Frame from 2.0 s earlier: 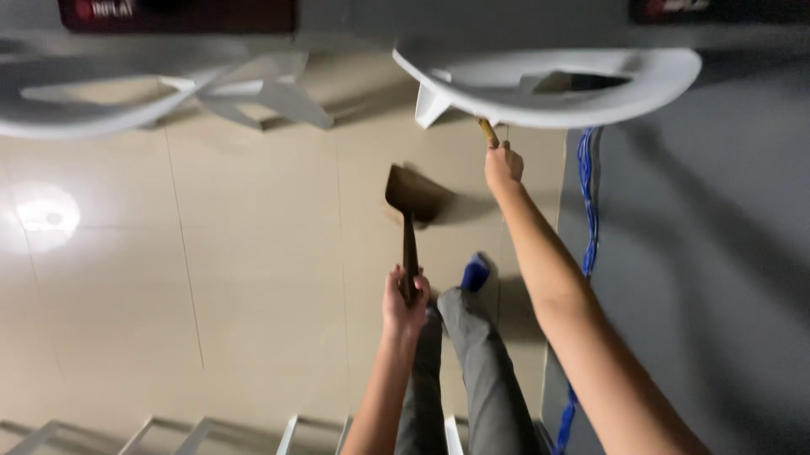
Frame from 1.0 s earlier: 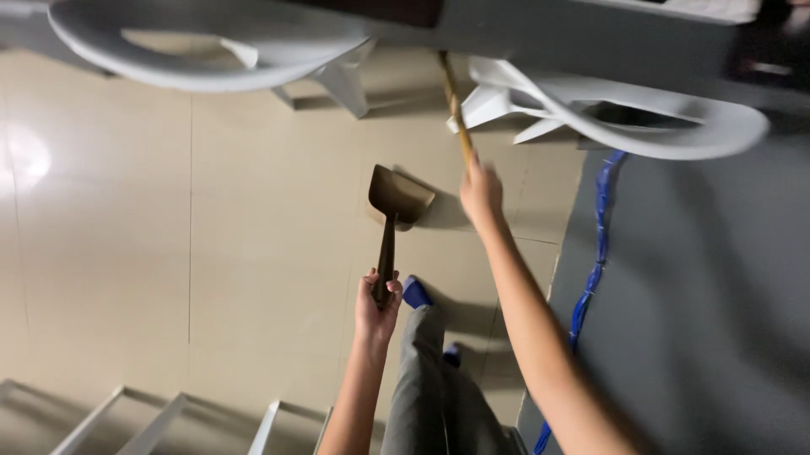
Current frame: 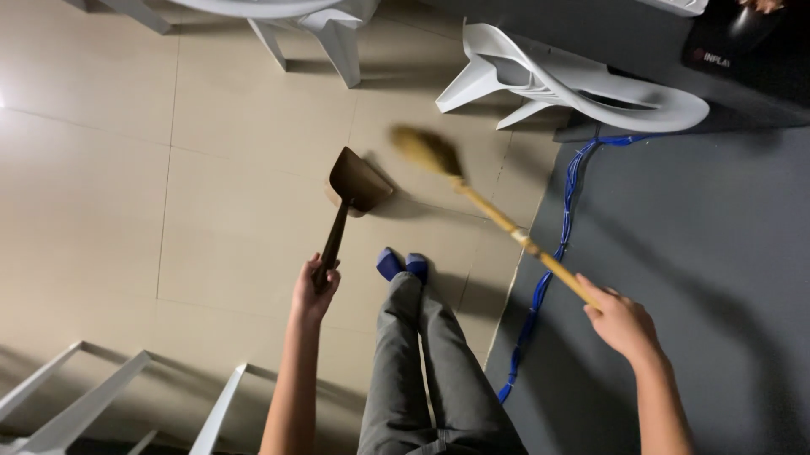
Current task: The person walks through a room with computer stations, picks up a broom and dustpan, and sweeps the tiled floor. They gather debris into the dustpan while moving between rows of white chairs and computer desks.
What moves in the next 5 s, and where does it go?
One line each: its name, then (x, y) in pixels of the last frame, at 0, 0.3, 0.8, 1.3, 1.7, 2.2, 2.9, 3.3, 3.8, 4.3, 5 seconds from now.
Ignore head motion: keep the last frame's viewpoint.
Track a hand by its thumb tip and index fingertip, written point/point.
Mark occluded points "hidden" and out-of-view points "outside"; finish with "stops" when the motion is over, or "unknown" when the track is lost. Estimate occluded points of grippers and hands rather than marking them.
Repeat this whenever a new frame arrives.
brown long-handled dustpan: (347, 202) (335, 252) (316, 292) (233, 307) (167, 288) (93, 255) (54, 196) (58, 108) (50, 82) (14, 129) (15, 237)
straw broom with wooden handle: (475, 197) (500, 228) (386, 293) (365, 217) (215, 273) (185, 143) (143, 107) (210, 13) (152, 56) outside outside
left hand: (318, 261)/(320, 253) (310, 311)/(311, 298) (283, 336)/(291, 333) (207, 353)/(219, 350) (132, 331)/(153, 326) (69, 295)/(93, 291) (33, 248)/(51, 243) (38, 173)/(61, 167) (37, 135)/(56, 136) (3, 200)/(32, 195) (16, 290)/(29, 286)
right hand: (588, 308)/(579, 276) (526, 278)/(530, 261) (489, 336)/(479, 312) (406, 249)/(405, 242) (303, 296)/(299, 274) (227, 181)/(232, 176) (188, 204)/(203, 183) (216, 39)/(216, 15) (200, 118)/(199, 98) (10, 55)/outside (47, 180)/(35, 167)

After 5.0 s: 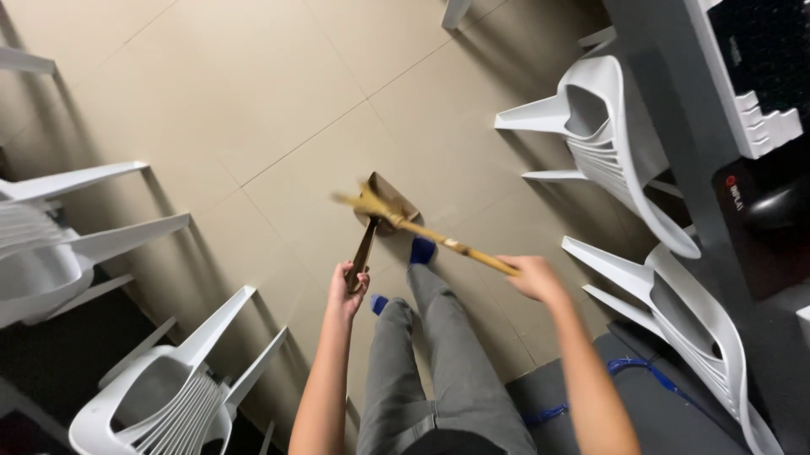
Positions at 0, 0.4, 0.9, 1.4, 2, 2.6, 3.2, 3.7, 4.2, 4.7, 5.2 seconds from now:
brown long-handled dustpan: (373, 222) (323, 249) (292, 275) (343, 294) (381, 320) (510, 395) (560, 409) (576, 433) (568, 449) outside outside
straw broom with wooden handle: (415, 229) (448, 172) (326, 283) (490, 369) (419, 376) outside outside outside outside outside outside
left hand: (350, 264)/(351, 262) (287, 299)/(305, 296) (252, 311)/(271, 313) (296, 317)/(300, 310) (336, 323)/(341, 327) (476, 399)/(475, 390) (544, 400)/(540, 405) (567, 421)/(562, 420) (575, 434)/(570, 430) (558, 453)/(555, 447) outside/(553, 454)
right hand: (508, 280)/(498, 256) (506, 229)/(492, 209) (387, 335)/(380, 316) (485, 442)/(492, 417) outside/(450, 440) outside outside outside outside (443, 450)/(444, 450) outside

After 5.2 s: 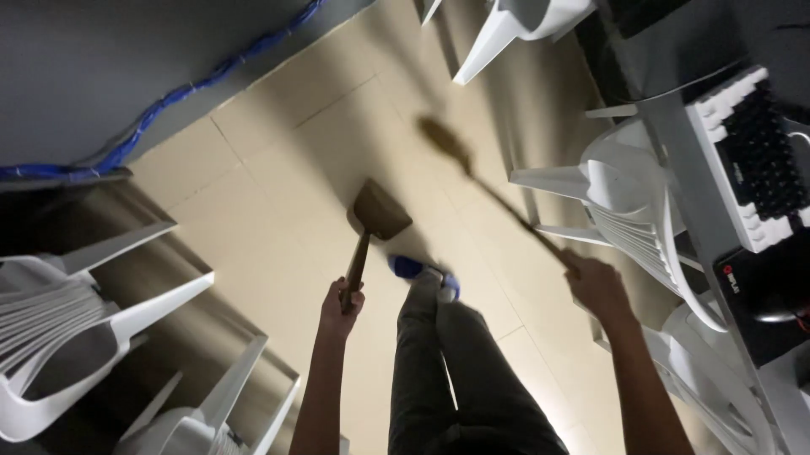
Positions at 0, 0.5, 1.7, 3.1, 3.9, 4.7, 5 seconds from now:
brown long-handled dustpan: (367, 233) (410, 247) (467, 276) (575, 370) (585, 376) (570, 331) (568, 331)
straw broom with wooden handle: (485, 188) (473, 229) (473, 314) (657, 435) (587, 403) (645, 325) (577, 331)
left hand: (344, 282)/(348, 281) (379, 275)/(381, 279) (430, 279)/(426, 285) (547, 364)/(541, 364) (568, 370)/(559, 372) (546, 323)/(539, 327) (548, 322)/(542, 330)
right hand: (559, 272)/(558, 250) (500, 261)/(498, 256) (483, 402)/(489, 386) outside outside/(572, 443) (622, 335)/(614, 335) (556, 365)/(555, 358)

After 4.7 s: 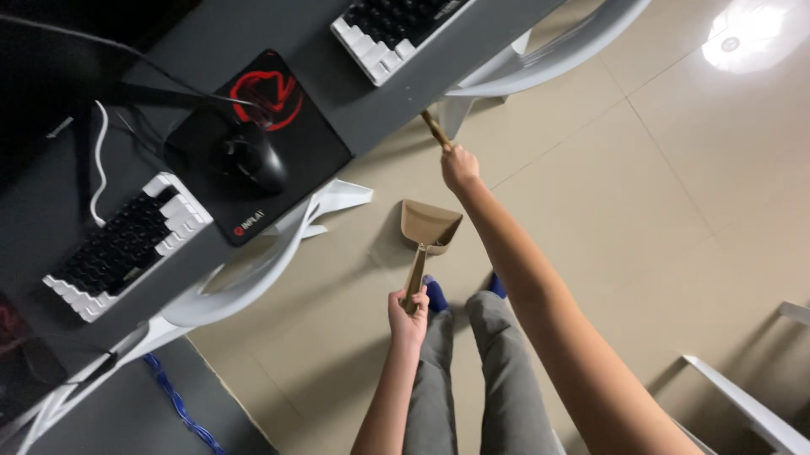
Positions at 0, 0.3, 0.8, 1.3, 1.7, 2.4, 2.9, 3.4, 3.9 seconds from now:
brown long-handled dustpan: (423, 245) (420, 253) (446, 233) (515, 183) (533, 170) (572, 133) (581, 131) (583, 138) (569, 152)
straw broom with wooden handle: (432, 124) (440, 211) (538, 202) (642, 30) (586, 166) outside (593, 110) outside (653, 165)
left hand: (403, 290)/(417, 283) (402, 289)/(417, 285) (419, 271)/(432, 271) (481, 226)/(493, 227) (503, 216)/(515, 216) (543, 186)/(552, 186) (559, 176)/(568, 176) (543, 176)/(546, 181) (535, 173)/(540, 183)
right hand: (445, 153)/(449, 156) (478, 240)/(473, 234) (620, 301)/(615, 275) (657, 87)/(653, 86) (649, 183)/(637, 183) outside/(629, 9) (623, 159)/(623, 159) outside (712, 209)/(692, 200)

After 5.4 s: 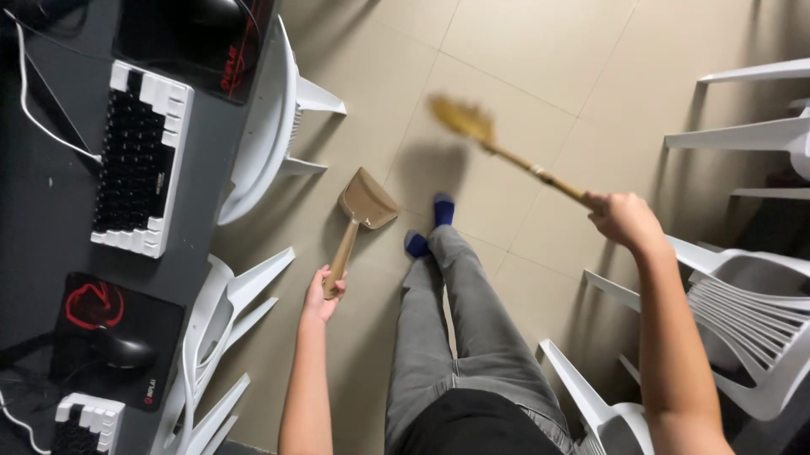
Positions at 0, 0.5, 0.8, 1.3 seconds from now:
brown long-handled dustpan: (356, 220) (360, 244) (355, 240) (366, 219)
straw broom with wooden handle: (509, 157) (444, 227) (412, 244) (420, 129)
left hand: (328, 271)/(333, 265) (330, 283)/(338, 283) (333, 279)/(338, 277) (349, 270)/(361, 259)
right hand: (586, 218)/(579, 199) (481, 258)/(473, 252) (483, 267)/(473, 255) (484, 167)/(473, 158)

